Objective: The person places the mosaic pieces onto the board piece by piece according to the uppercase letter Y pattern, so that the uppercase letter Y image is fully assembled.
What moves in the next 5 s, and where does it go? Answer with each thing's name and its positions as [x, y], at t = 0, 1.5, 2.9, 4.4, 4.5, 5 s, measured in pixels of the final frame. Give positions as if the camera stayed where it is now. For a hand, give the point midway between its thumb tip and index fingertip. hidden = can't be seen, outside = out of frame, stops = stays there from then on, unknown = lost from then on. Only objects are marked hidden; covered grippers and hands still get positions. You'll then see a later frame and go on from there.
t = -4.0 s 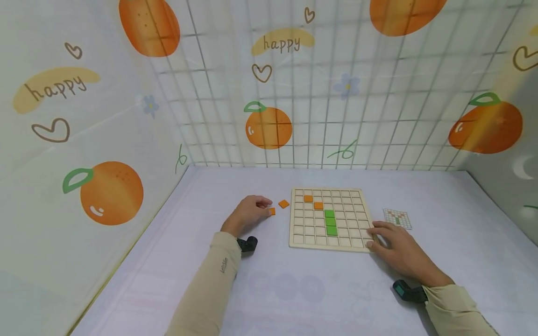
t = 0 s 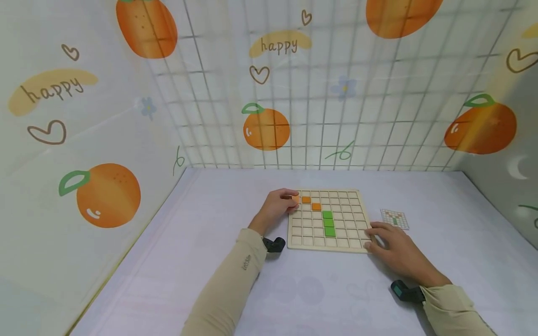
orange square mosaic tile: [297, 200] [326, 201] [335, 205] stops
left hand: [296, 199] [324, 201] [332, 204] stops

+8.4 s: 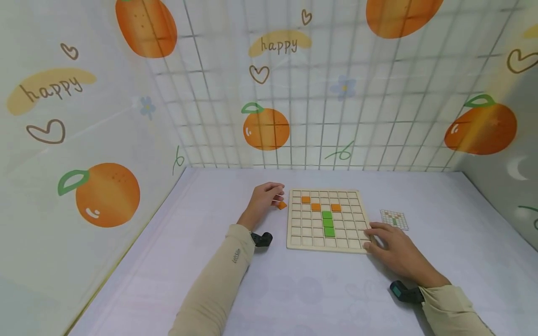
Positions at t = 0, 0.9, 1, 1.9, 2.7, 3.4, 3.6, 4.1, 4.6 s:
left hand: [281, 187] [276, 197] [276, 198] [281, 204] [280, 205] [279, 206] [279, 205] [279, 203] [278, 200]

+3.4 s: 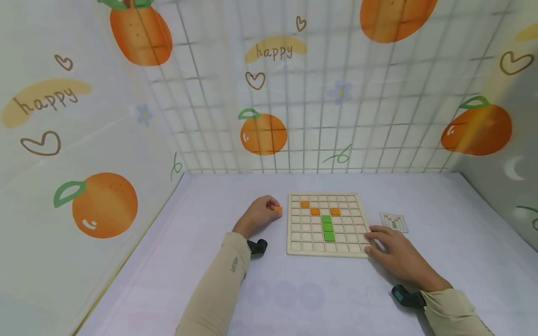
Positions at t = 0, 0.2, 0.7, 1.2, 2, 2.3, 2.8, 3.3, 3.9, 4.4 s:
orange square mosaic tile: [277, 208] [277, 208] [277, 206] [277, 205] [286, 199] [291, 198] [308, 198] [323, 199] [333, 198] [337, 198]
left hand: [278, 210] [278, 210] [278, 208] [277, 205] [284, 197] [290, 196] [305, 198] [319, 198] [330, 197] [334, 197]

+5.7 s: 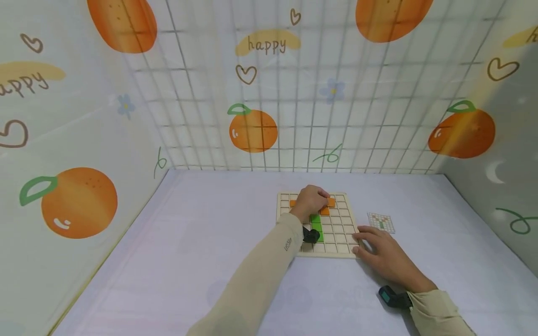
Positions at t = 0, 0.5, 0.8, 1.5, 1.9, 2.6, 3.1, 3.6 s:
left hand: [327, 200] [328, 199] [329, 200] [328, 202] [326, 198] [314, 194] [306, 198] [293, 205]

